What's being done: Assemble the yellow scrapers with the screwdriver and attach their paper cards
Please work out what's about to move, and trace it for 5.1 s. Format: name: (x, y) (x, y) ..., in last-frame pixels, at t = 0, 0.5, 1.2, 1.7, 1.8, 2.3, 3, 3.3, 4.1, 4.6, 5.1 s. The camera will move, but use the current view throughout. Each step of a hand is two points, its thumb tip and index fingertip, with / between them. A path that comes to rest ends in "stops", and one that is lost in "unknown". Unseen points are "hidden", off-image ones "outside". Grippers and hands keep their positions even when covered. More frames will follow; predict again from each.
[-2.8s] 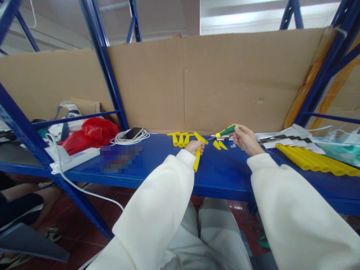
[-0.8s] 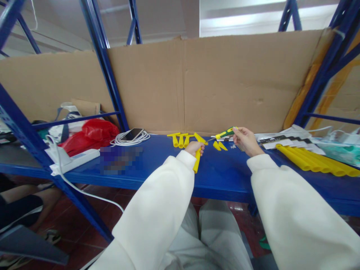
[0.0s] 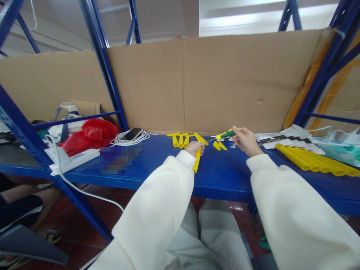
green and yellow screwdriver: (224, 135) (224, 135) (225, 136) (222, 143) (220, 144) (213, 151) stops
yellow T-shaped scraper: (199, 154) (199, 153) (199, 153) (199, 153) (199, 153) (200, 153) (200, 140) (210, 144) (213, 147) stops
left hand: (205, 146)/(204, 144) (205, 146)/(204, 144) (205, 145)/(204, 144) (205, 145)/(204, 143) (205, 145)/(204, 143) (207, 147)/(207, 142) (203, 148)/(207, 139) (205, 152)/(214, 146) stops
right hand: (232, 125)/(235, 132) (231, 125)/(235, 132) (233, 123)/(237, 131) (227, 133)/(230, 137) (225, 137)/(227, 140) (216, 152)/(219, 151) (241, 148)/(237, 148) (241, 149)/(235, 148) (236, 150)/(233, 151) (223, 146)/(223, 147) (218, 149)/(219, 150)

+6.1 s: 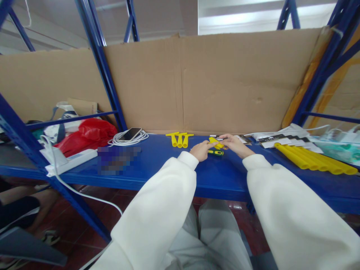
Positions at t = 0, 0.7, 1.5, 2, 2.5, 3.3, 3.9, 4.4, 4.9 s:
yellow T-shaped scraper: (213, 143) (204, 149) (203, 151) (204, 150) (207, 153) stops
left hand: (206, 151)/(218, 141) (210, 142)/(207, 129) (209, 145)/(206, 134) (210, 145)/(207, 133) (216, 148)/(217, 136) stops
right hand: (219, 141)/(218, 138) (237, 147)/(233, 146) (236, 149)/(233, 148) (225, 141)/(226, 143) (217, 138)/(220, 139) (217, 138)/(220, 140) (217, 138)/(220, 140) (217, 137)/(222, 137) (216, 137)/(219, 136)

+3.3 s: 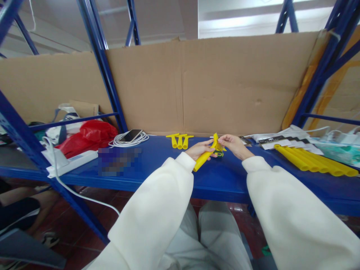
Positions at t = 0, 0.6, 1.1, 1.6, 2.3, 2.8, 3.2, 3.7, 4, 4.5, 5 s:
green and yellow screwdriver: (218, 154) (218, 154) (218, 154) (218, 154) (213, 154) (221, 139) (224, 134) (224, 134) (224, 134) (225, 134) (221, 134)
yellow T-shaped scraper: (207, 154) (207, 154) (208, 154) (208, 154) (201, 150) stops
left hand: (215, 150)/(215, 138) (216, 151)/(216, 138) (217, 149)/(217, 137) (217, 149)/(216, 136) (204, 144)/(199, 134) stops
right hand: (217, 140)/(220, 141) (216, 140)/(219, 142) (217, 138)/(222, 138) (216, 138)/(219, 138) (217, 158)/(218, 153) (220, 135)/(224, 136) (232, 125)/(232, 131) stops

